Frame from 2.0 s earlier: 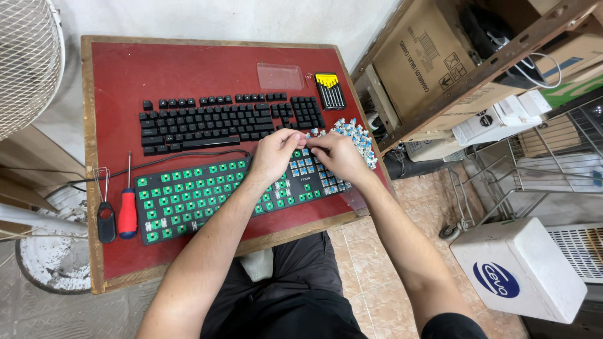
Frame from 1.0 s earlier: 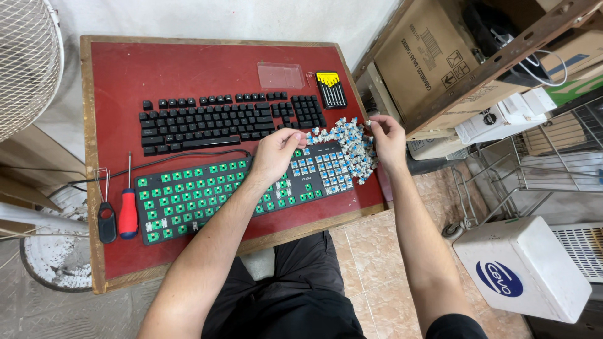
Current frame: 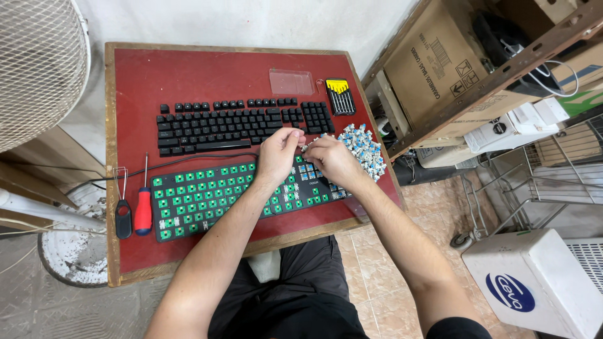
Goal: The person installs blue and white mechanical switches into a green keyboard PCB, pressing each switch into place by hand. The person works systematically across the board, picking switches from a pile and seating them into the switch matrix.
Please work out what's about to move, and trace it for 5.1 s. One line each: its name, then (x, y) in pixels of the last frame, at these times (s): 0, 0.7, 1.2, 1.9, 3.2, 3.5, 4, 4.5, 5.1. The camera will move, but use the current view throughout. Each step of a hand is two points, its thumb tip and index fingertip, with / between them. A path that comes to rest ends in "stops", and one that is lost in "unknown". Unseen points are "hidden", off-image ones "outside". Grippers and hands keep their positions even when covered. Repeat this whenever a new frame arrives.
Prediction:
blue and white switch: (303, 147) (303, 146) (302, 144) (303, 149) (299, 160) (299, 160) (299, 160) (299, 160) hidden
blue and white switch: hidden hidden hidden hidden hidden (378, 145) (384, 140) (382, 148) (335, 185)
left hand: (295, 133)/(303, 131) (293, 133)/(300, 133) (292, 133)/(299, 132) (287, 129)/(294, 129) (292, 151)/(287, 148) (291, 150)/(285, 152) (292, 152)/(287, 152) (291, 152)/(285, 153) (304, 153)/(311, 143)
right hand: (306, 158)/(306, 158) (303, 160)/(307, 157) (303, 160)/(306, 157) (305, 152)/(298, 141) (390, 132)/(389, 124) (381, 145)/(379, 136) (387, 143)/(388, 138) (386, 153)/(385, 146) (336, 190)/(335, 181)

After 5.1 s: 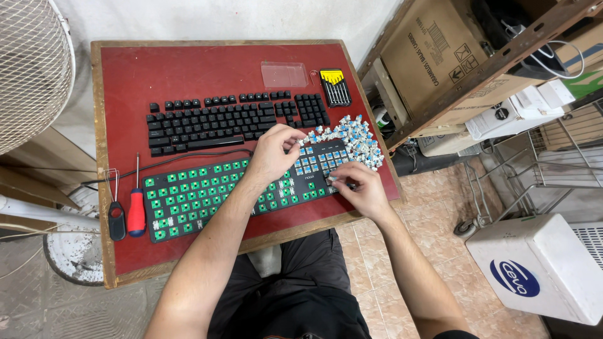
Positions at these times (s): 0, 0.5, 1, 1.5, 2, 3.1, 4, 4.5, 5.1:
blue and white switch: (331, 179) (321, 193) stops
blue and white switch: (301, 142) (305, 146) (312, 160) (317, 169) (311, 183) stops
blue and white switch: hidden hidden hidden hidden hidden (380, 138) (318, 185) (314, 194) (314, 195)
left hand: (298, 147)/(304, 137) (305, 152)/(307, 141) (311, 163)/(316, 156) (315, 167)/(317, 161) (315, 160)/(314, 157) (304, 148)/(303, 145) stops
right hand: (331, 183)/(330, 175) (319, 196)/(322, 190) (323, 195)/(324, 192) (317, 177)/(318, 167) (317, 186)/(313, 186) (384, 142)/(388, 128) (319, 187)/(314, 182) (318, 194)/(316, 193) (313, 194)/(315, 192)

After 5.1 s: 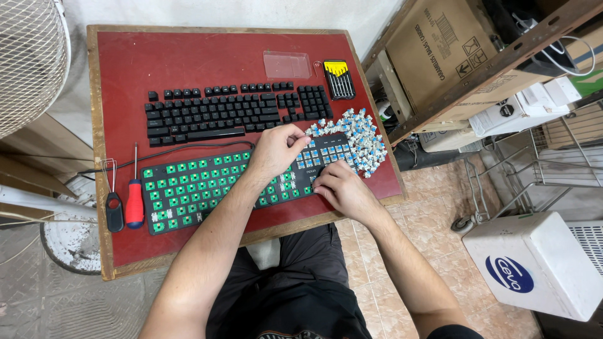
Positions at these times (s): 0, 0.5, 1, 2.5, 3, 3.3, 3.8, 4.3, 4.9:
blue and white switch: hidden hidden (379, 140) (308, 191) stops
blue and white switch: hidden hidden hidden hidden (379, 139) (378, 138) (301, 164) (290, 168) (291, 168)
left hand: (306, 142)/(305, 139) (305, 143)/(305, 140) (305, 143)/(305, 141) (305, 143)/(304, 141) (305, 144)/(305, 142) (305, 143)/(305, 140) (298, 126)/(298, 125) stops
right hand: (314, 188)/(316, 186) (340, 169)/(336, 161) (383, 147)/(382, 140) (323, 182)/(322, 165) (383, 144)/(383, 136) (387, 145)/(386, 138) (305, 165)/(301, 159) (290, 168)/(289, 168) (290, 169)/(289, 169)

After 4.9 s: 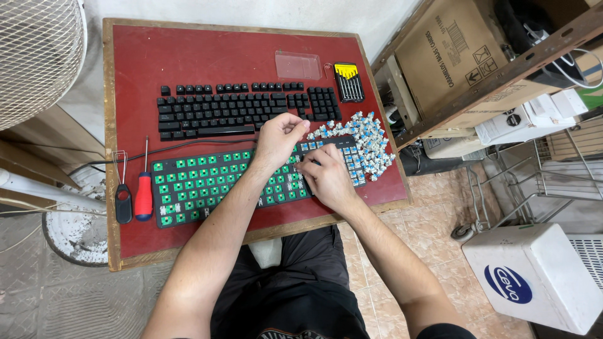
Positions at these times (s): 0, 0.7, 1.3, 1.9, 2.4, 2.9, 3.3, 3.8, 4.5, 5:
blue and white switch: hidden (395, 154) (374, 142) (291, 152) (290, 151) hidden hidden hidden hidden hidden
blue and white switch: hidden hidden hidden hidden hidden hidden hidden (387, 137) (386, 132) (304, 141)
blue and white switch: hidden hidden hidden hidden hidden hidden hidden hidden (347, 120) (275, 142)
left hand: (307, 124)/(307, 123) (307, 124)/(307, 124) (307, 122)/(306, 122) (297, 115)/(297, 117) (298, 115)/(297, 116) (298, 117)/(297, 118) (314, 137)/(311, 136) (346, 137)/(341, 134) (350, 126)/(354, 122) (279, 147)/(281, 140)
right hand: (298, 167)/(297, 168) (404, 153)/(399, 146) (381, 142)/(378, 137) (292, 151)/(292, 151) (291, 150)/(293, 148) (295, 147)/(291, 143) (400, 134)/(399, 127) (388, 135)/(388, 132) (393, 135)/(397, 127) (308, 147)/(310, 138)

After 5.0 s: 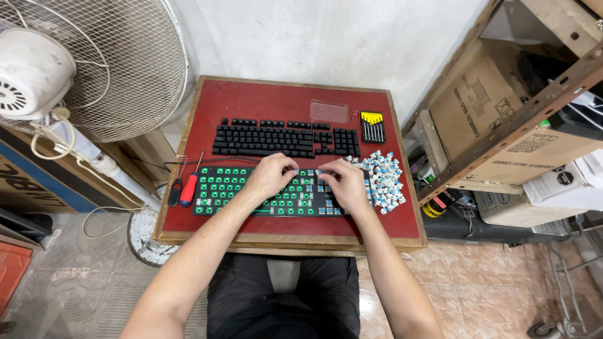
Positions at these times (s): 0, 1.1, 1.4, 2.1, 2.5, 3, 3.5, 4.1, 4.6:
blue and white switch: (318, 172) (305, 173) (307, 174) (310, 176) (312, 177) (312, 177) hidden hidden hidden
blue and white switch: hidden hidden hidden hidden hidden (396, 165) (409, 163) (326, 171) (294, 176)
blue and white switch: hidden hidden hidden hidden hidden hidden (388, 155) (300, 169) (279, 177)
left hand: (294, 174)/(297, 168) (294, 173)/(296, 173) (295, 172)/(296, 174) (326, 174)/(324, 170) (380, 159)/(377, 159) (392, 159)/(391, 158) (384, 156)/(389, 154) (299, 172)/(303, 165) (280, 178)/(283, 174)
right hand: (317, 175)/(318, 167) (305, 173)/(308, 172) (307, 175)/(309, 173) (382, 157)/(383, 149) (408, 162)/(408, 157) (396, 166)/(397, 161) (409, 165)/(410, 154) (327, 176)/(325, 164) (294, 178)/(295, 172)

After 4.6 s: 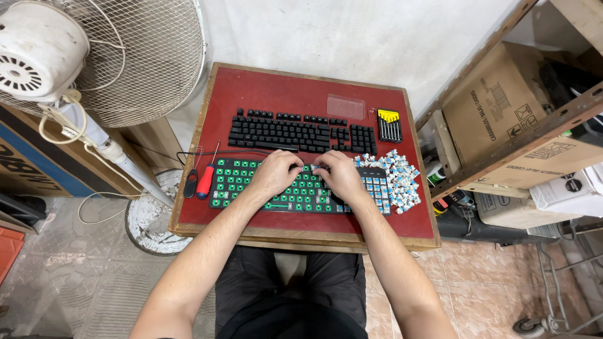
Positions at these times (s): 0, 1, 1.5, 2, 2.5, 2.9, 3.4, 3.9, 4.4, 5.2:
blue and white switch: (314, 169) (304, 164) (302, 165) (305, 166) (308, 167) (311, 168) (311, 168) hidden hidden hidden
blue and white switch: hidden hidden hidden hidden hidden (413, 183) (406, 182) (343, 173) (328, 176) (331, 175)
blue and white switch: hidden hidden hidden hidden hidden hidden (388, 175) (331, 167) (318, 177) (318, 178)
left hand: (299, 169)/(302, 166) (297, 168)/(295, 167) (297, 168)/(292, 165) (293, 166)/(291, 165) (357, 179)/(357, 173) (401, 184)/(401, 176) (387, 181)/(388, 174) (327, 171)/(331, 167) (314, 179)/(315, 177) (314, 180)/(315, 179)
right hand: (314, 170)/(315, 164) (308, 169)/(309, 168) (308, 169)/(311, 167) (307, 171)/(307, 167) (399, 173)/(398, 164) (406, 187)/(411, 180) (403, 185)/(406, 175) (347, 179)/(342, 172) (332, 181)/(328, 175) (333, 179)/(329, 171)

